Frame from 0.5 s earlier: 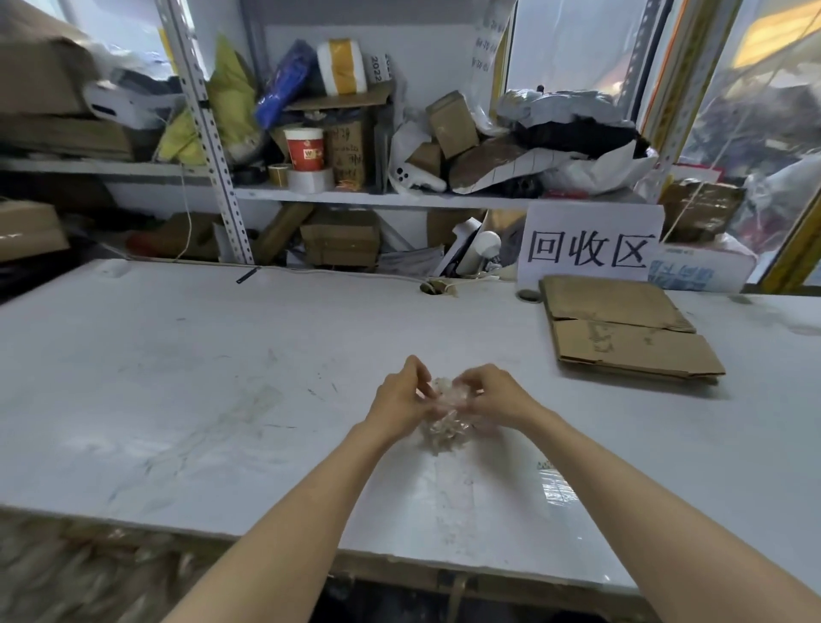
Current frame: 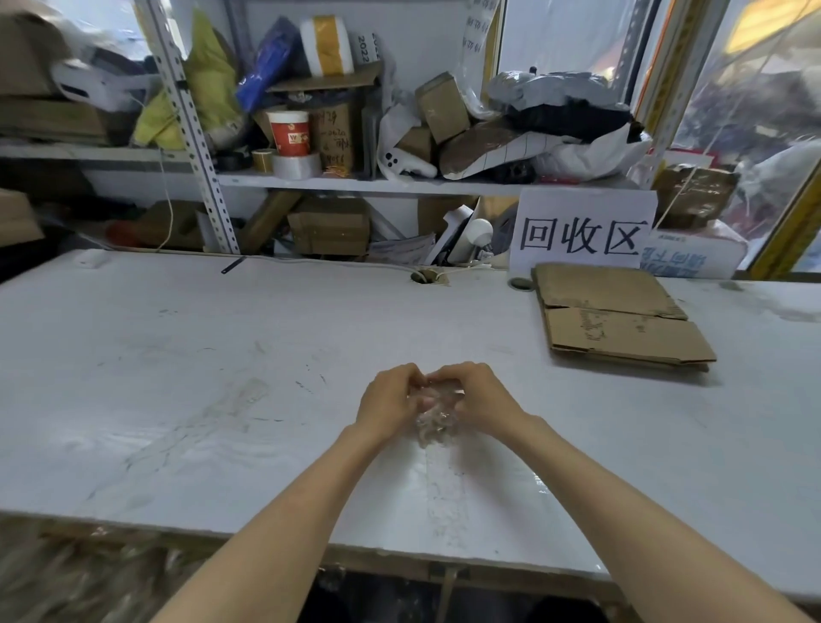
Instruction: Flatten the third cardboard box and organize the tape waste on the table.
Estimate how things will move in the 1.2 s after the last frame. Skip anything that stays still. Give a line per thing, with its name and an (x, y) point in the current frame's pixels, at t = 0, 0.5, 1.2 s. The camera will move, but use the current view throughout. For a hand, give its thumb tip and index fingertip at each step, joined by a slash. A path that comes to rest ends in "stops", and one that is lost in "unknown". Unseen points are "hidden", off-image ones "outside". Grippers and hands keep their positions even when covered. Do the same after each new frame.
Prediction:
right hand: (443, 404)/(425, 385) (424, 433)/(432, 402) (442, 409)/(445, 396)

